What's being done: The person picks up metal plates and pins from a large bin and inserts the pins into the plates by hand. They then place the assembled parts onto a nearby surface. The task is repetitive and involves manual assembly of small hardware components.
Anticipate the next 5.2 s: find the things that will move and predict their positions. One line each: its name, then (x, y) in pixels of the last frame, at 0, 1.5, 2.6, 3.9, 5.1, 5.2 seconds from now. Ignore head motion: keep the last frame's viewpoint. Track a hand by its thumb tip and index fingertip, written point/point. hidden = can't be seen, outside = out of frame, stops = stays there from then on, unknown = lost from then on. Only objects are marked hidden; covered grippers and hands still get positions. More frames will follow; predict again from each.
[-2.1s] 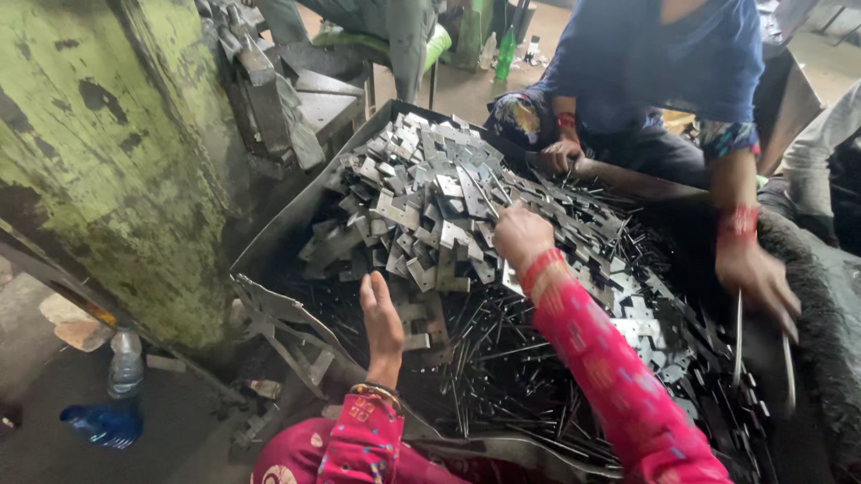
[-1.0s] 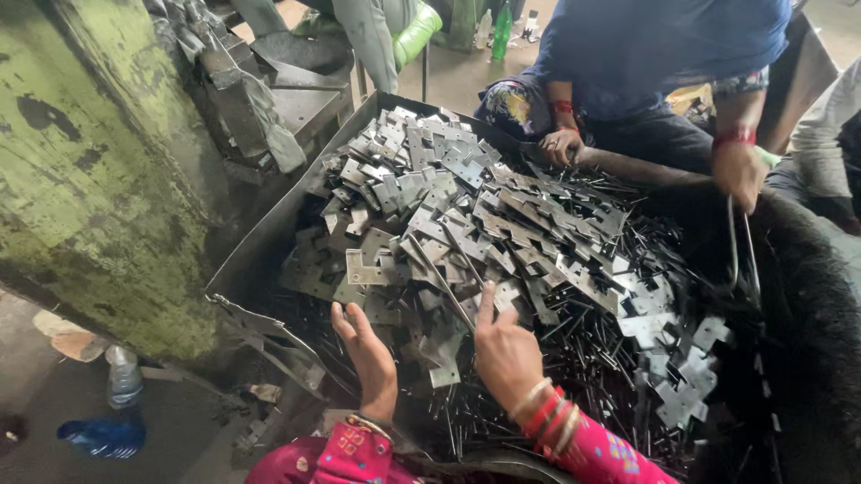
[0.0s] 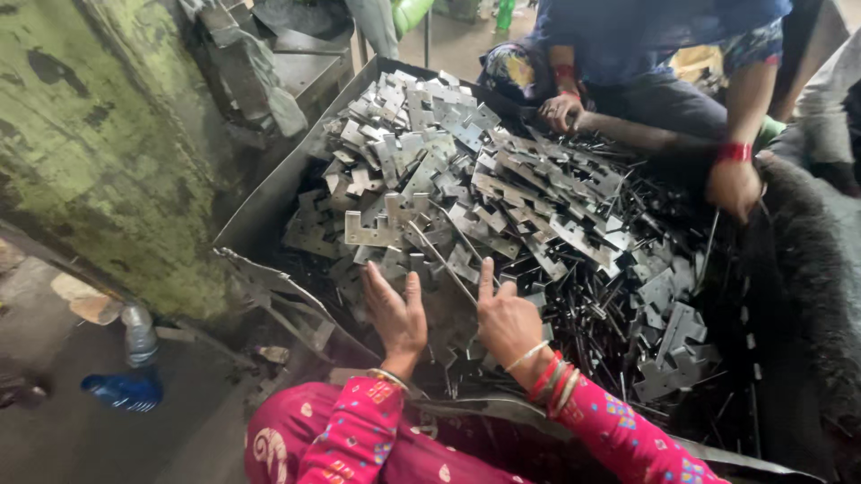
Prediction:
U-shaped metal rod: (451, 258) (416, 273) stops
notched steel hinge plate: hidden hidden (616, 321) (628, 368) outside outside
notched steel hinge plate: hidden hidden (715, 304) (733, 324) outside outside
left hand: (413, 277)/(365, 263) (387, 262)/(385, 270) (584, 334)/(574, 317) (606, 365)/(618, 345) (548, 392)/(571, 376) (554, 391)/(571, 376)
right hand: (491, 313)/(491, 260) (429, 315)/(438, 290) (659, 352)/(649, 322) (660, 336)/(660, 326) outside outside

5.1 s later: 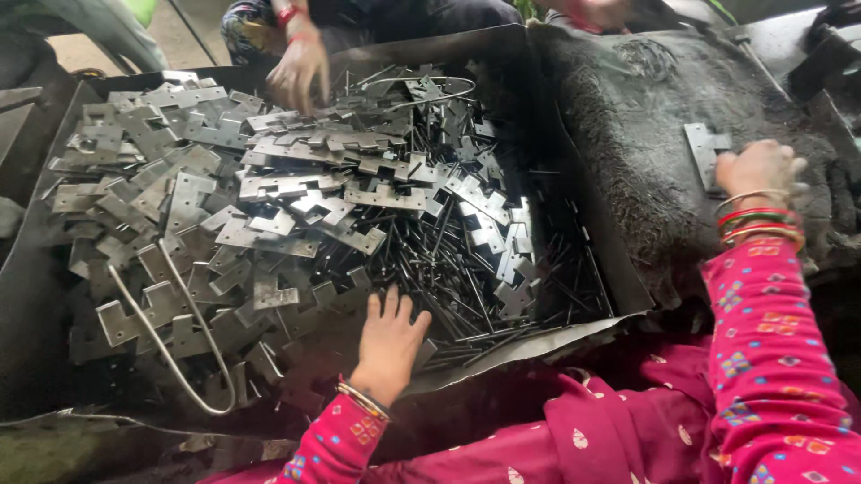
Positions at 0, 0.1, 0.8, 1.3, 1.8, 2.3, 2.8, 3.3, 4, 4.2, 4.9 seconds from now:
notched steel hinge plate: hidden hidden (368, 268) (414, 260) (385, 296) (397, 305) (471, 204) (631, 145) stops
notched steel hinge plate: hidden hidden hidden (486, 238) (453, 228) (414, 292) (487, 196) (649, 137) (651, 149) stops
notched steel hinge plate: hidden hidden hidden hidden hidden hidden hidden (308, 225) (271, 266) (298, 244) (482, 335)
left hand: (410, 340)/(423, 314) (415, 335)/(424, 313) (380, 256)/(388, 257) (417, 270)/(405, 268) (383, 256)/(404, 261) (383, 267)/(413, 264) (360, 252)/(365, 231) (331, 228)/(328, 221) (212, 220)/(245, 226) (299, 217)/(326, 215) (463, 341)/(465, 337)
right hand: (723, 151)/(756, 148) (711, 148)/(752, 141) (521, 231)/(542, 214) (498, 242)/(503, 219) (455, 234)/(454, 225) (424, 304)/(418, 270) (483, 204)/(481, 191) (644, 154)/(670, 147) (520, 236)/(533, 219) (508, 231)/(515, 219) (500, 216)/(506, 204)

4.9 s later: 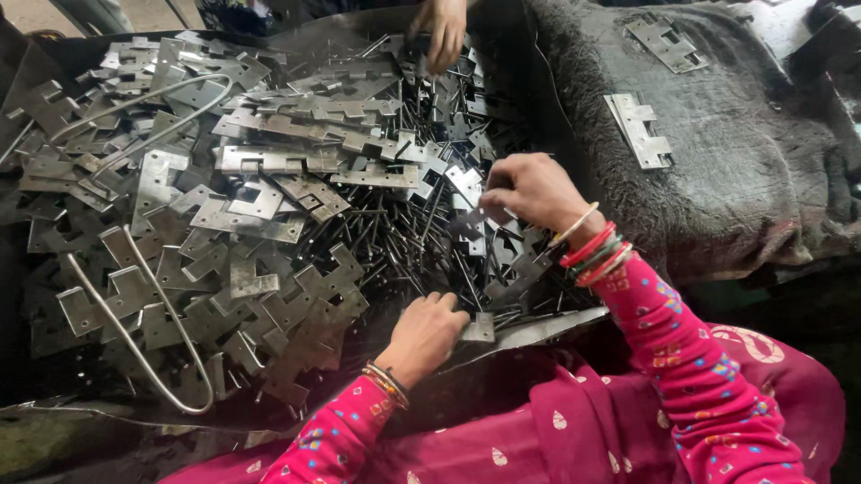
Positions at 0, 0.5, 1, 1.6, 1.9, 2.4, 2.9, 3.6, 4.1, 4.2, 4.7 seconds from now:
notched steel hinge plate: (468, 327) (346, 258) (396, 287) (400, 299) (385, 293) (395, 259) (576, 127) (631, 121) stops
notched steel hinge plate: (474, 222) (460, 261) (471, 219) (415, 298) (399, 285) (409, 248) (593, 120) (647, 119) (655, 126) stops
notched steel hinge plate: hidden hidden hidden hidden hidden hidden (358, 262) (366, 225) (278, 217) (286, 218) (472, 319)
left hand: (450, 332)/(451, 328) (368, 237)/(377, 240) (404, 267)/(419, 262) (354, 249)/(413, 267) (352, 250)/(399, 261) (343, 235)/(372, 232) (376, 273)/(344, 242) (317, 229)/(308, 208) (296, 245)/(287, 199) (315, 247)/(301, 194) (452, 326)/(457, 319)
right hand: (489, 204)/(496, 192) (467, 250)/(482, 239) (468, 223)/(465, 218) (413, 296)/(379, 270) (402, 290)/(402, 276) (417, 259)/(409, 242) (594, 132)/(597, 114) (657, 127)/(675, 118) (547, 259)/(551, 233) (547, 260)/(545, 248) (514, 163)/(502, 163)

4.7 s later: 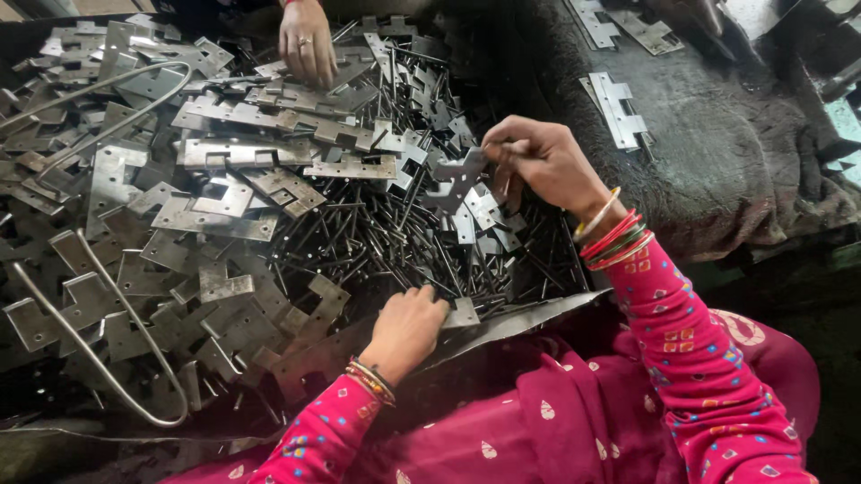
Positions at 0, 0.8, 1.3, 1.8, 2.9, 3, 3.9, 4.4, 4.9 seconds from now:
notched steel hinge plate: (455, 313) (321, 265) (364, 284) (383, 224) (667, 118) stops
notched steel hinge plate: (457, 179) (456, 199) (380, 280) (398, 215) (690, 124) stops
notched steel hinge plate: hidden hidden hidden hidden (342, 250) (279, 243) (453, 317) (335, 254) (391, 284)
notched steel hinge plate: hidden hidden hidden hidden hidden hidden hidden (463, 209) (413, 271)
left hand: (434, 321)/(439, 314) (329, 234)/(342, 235) (353, 249)/(376, 243) (316, 229)/(309, 240) (304, 220)/(302, 174) (207, 203)/(258, 180) (424, 333)/(438, 316) (354, 239)/(363, 239) (383, 254)/(407, 252)
right hand: (495, 154)/(483, 154) (480, 204)/(479, 198) (388, 279)/(387, 261) (415, 237)/(407, 218) (553, 144)/(563, 135) (511, 192)/(523, 175) (518, 265)/(506, 252) (478, 214)/(466, 205) (417, 251)/(409, 229)

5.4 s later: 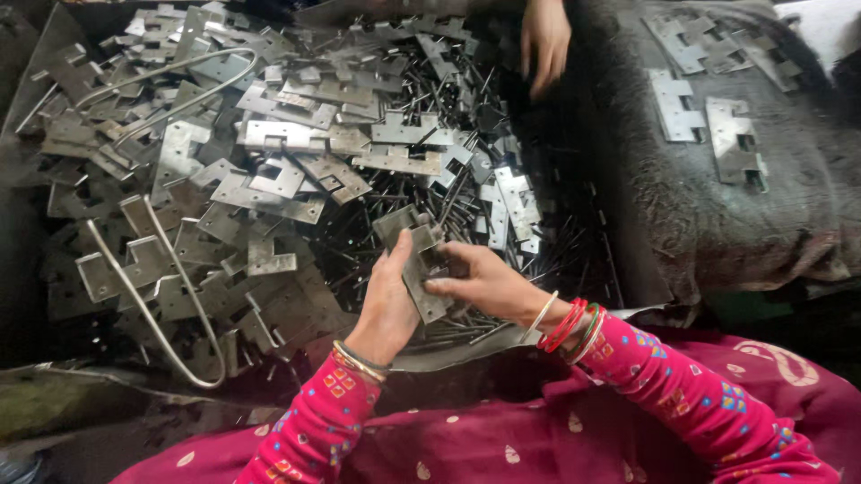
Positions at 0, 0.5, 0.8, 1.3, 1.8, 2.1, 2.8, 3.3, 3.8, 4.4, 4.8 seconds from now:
notched steel hinge plate: (412, 263) (481, 190) (592, 116) (693, 131) stops
notched steel hinge plate: (430, 253) (500, 184) (614, 108) (718, 126) (716, 134) stops
notched steel hinge plate: hidden hidden hidden (409, 243) (332, 205) (405, 226) (393, 224) (412, 280) (398, 273) (448, 218) (611, 112)
notched steel hinge plate: hidden hidden hidden hidden hidden (510, 205) (497, 226) (455, 227) (418, 264) (467, 211) (635, 105)
left hand: (400, 230)/(433, 231) (395, 305)/(394, 307) (401, 314)/(397, 310) (373, 220)/(377, 216) (332, 233)/(322, 181) (422, 263)/(419, 256) (418, 253)/(416, 251) (410, 249)/(433, 249) (399, 239)/(420, 237) (290, 261)/(274, 249) (263, 186)/(259, 198)
right hand: (429, 281)/(422, 262) (491, 200)/(490, 190) (607, 127)/(616, 117) (717, 138)/(751, 129) (514, 220)/(537, 204) (522, 223)/(536, 206) (501, 240)/(501, 215) (454, 234)/(456, 218) (424, 284)/(415, 257) (462, 218)/(459, 212) (624, 117)/(631, 108)

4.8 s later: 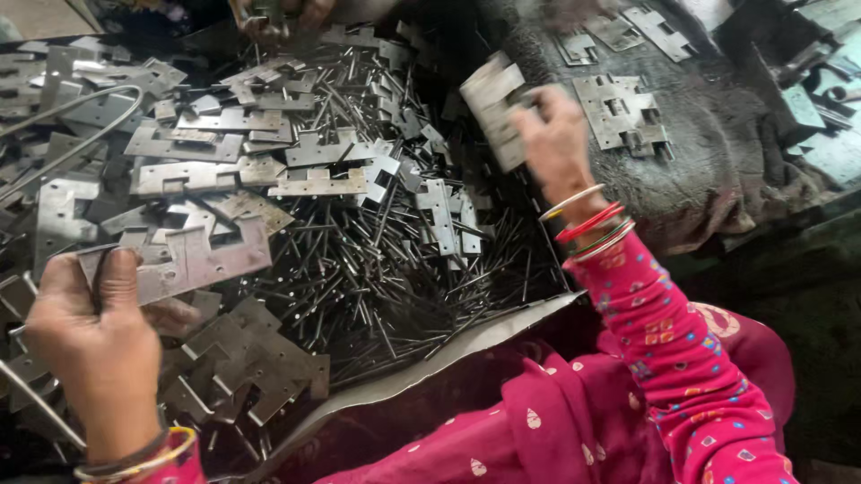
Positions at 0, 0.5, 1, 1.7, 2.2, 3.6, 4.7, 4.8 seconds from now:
notched steel hinge plate: (494, 112) (673, 115) (658, 124) stops
notched steel hinge plate: (514, 102) (692, 107) (678, 127) stops
notched steel hinge plate: (186, 262) (149, 309) (297, 303) (352, 294) (375, 319) (325, 304) (521, 87) (575, 87)
notched steel hinge plate: hidden hidden hidden (409, 200) (398, 201) (341, 288) (540, 78) (591, 81)
left hand: (135, 254)/(136, 266) (91, 246)/(126, 256) (291, 268)/(330, 275) (334, 305)/(332, 299) (358, 314)/(360, 307) (305, 270)/(333, 256) outside/(26, 282) outside/(30, 277)
right hand: (515, 111)/(520, 101) (691, 123)/(704, 121) (432, 198)/(450, 187) (414, 218)/(434, 207) (412, 203)/(414, 201) (339, 315)/(327, 287) (536, 98)/(551, 80) (573, 99)/(592, 82)

